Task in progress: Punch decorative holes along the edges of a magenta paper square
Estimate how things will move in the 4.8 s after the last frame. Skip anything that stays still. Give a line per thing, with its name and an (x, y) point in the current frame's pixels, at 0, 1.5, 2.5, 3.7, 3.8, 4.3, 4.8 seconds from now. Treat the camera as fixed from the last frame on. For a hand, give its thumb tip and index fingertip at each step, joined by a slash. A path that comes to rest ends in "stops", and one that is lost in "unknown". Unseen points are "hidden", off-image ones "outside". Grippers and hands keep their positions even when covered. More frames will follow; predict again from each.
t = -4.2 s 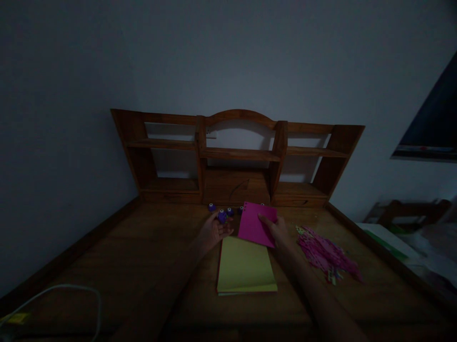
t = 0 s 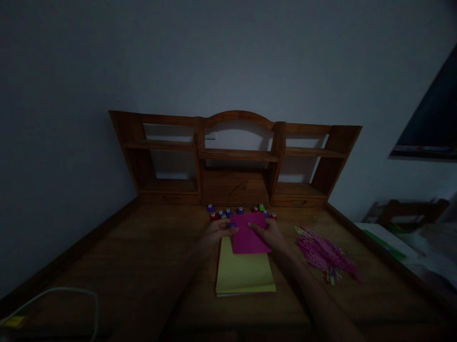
magenta paper square: (250, 233) (247, 229) (248, 229) (254, 224) stops
purple craft punch: (233, 226) (230, 222) (232, 223) (225, 218) (223, 221) (230, 224) (230, 236)
left hand: (239, 231)/(239, 224) (233, 222)/(237, 223) (237, 224)/(237, 223) (223, 210)/(231, 224) (222, 210)/(228, 224) (233, 217)/(233, 226) (238, 235)/(233, 237)
right hand: (250, 224)/(251, 228) (250, 224)/(249, 229) (248, 225)/(248, 226) (257, 217)/(256, 218) (256, 217)/(255, 218) (257, 217)/(257, 220) (258, 217)/(258, 222)

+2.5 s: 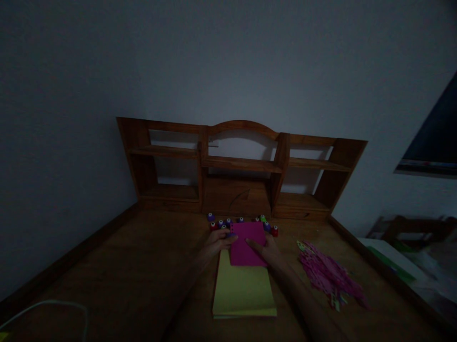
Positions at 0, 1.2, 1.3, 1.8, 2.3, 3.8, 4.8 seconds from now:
magenta paper square: (248, 243) (255, 238) (255, 238) (256, 238) (256, 237) (254, 239) (252, 241)
purple craft punch: (232, 236) (226, 229) (223, 233) (231, 237) (230, 249) (231, 232) (235, 238)
left hand: (238, 237)/(238, 235) (224, 221)/(231, 236) (222, 221)/(228, 236) (234, 230)/(233, 239) (238, 248)/(233, 251) (232, 232)/(234, 231) (239, 243)/(241, 236)
right hand: (250, 239)/(249, 239) (258, 231)/(257, 231) (258, 231)/(257, 232) (259, 231)/(258, 234) (259, 231)/(259, 235) (256, 233)/(256, 236) (254, 235)/(253, 237)

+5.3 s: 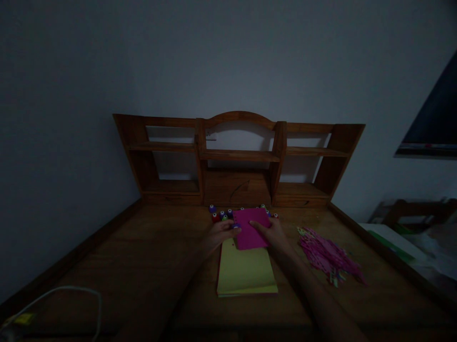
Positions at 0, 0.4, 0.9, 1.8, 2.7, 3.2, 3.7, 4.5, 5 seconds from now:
purple craft punch: (236, 226) (235, 227) (233, 227) (232, 228) (234, 227) (235, 225) (227, 222) (228, 224) (231, 227)
left hand: (240, 230)/(243, 224) (240, 231)/(242, 225) (240, 232)/(239, 226) (239, 231)/(239, 226) (240, 230)/(240, 226) (239, 227)/(240, 225) (227, 212)/(233, 228) (228, 213)/(231, 234) (239, 227)/(236, 230)
right hand: (253, 223)/(253, 225) (252, 224)/(252, 226) (250, 227)/(250, 226) (249, 227)/(249, 226) (252, 224)/(252, 229) (254, 222)/(253, 226) (260, 216)/(259, 221) stops

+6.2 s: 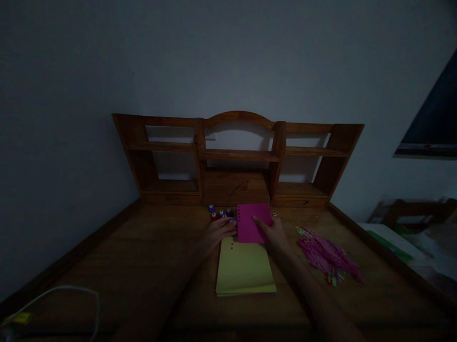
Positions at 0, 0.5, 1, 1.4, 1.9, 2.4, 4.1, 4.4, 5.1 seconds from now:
magenta paper square: (253, 222) (253, 223) (252, 225) (250, 227) (249, 228) (249, 227) (247, 233) (248, 233) (251, 226)
purple craft punch: (231, 221) (232, 222) (235, 226) (235, 227) (235, 228) (235, 228) (234, 233) (234, 232) (231, 223)
left hand: (235, 223)/(236, 221) (235, 222)/(237, 222) (239, 230)/(240, 225) (239, 231)/(240, 225) (239, 232)/(242, 226) (240, 232)/(241, 226) (239, 237)/(239, 235) (242, 236)/(239, 234) (236, 223)/(239, 224)
right hand: (256, 219)/(256, 222) (255, 219)/(256, 223) (253, 220)/(253, 223) (249, 225)/(250, 223) (249, 226)/(249, 224) (250, 225)/(250, 223) (249, 233)/(250, 221) (247, 232)/(250, 223) (252, 223)/(253, 219)

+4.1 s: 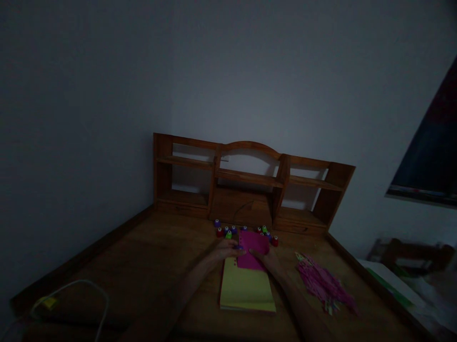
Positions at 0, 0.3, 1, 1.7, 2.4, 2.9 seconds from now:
magenta paper square: (253, 249) (253, 249) (255, 244) (259, 240) (260, 241) (261, 243)
purple craft punch: (240, 249) (240, 248) (239, 237) (236, 235) (232, 241) (237, 245)
left hand: (244, 253)/(244, 251) (247, 253)/(243, 251) (243, 238)/(244, 240) (236, 229)/(239, 237) (237, 243)/(236, 245) (238, 241)/(236, 246)
right hand: (254, 249)/(255, 239) (253, 248)/(254, 241) (257, 241)/(257, 238) (262, 238)/(262, 234) stops

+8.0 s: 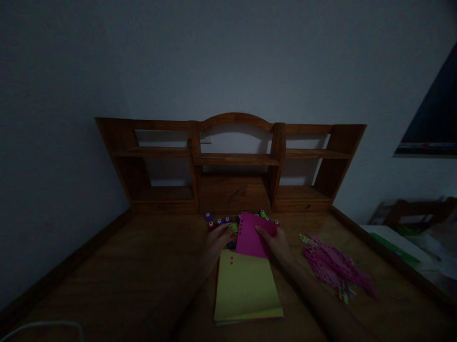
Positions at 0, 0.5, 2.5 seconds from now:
left hand: (234, 228)/(237, 225) (236, 231)/(235, 225) (244, 241)/(241, 233)

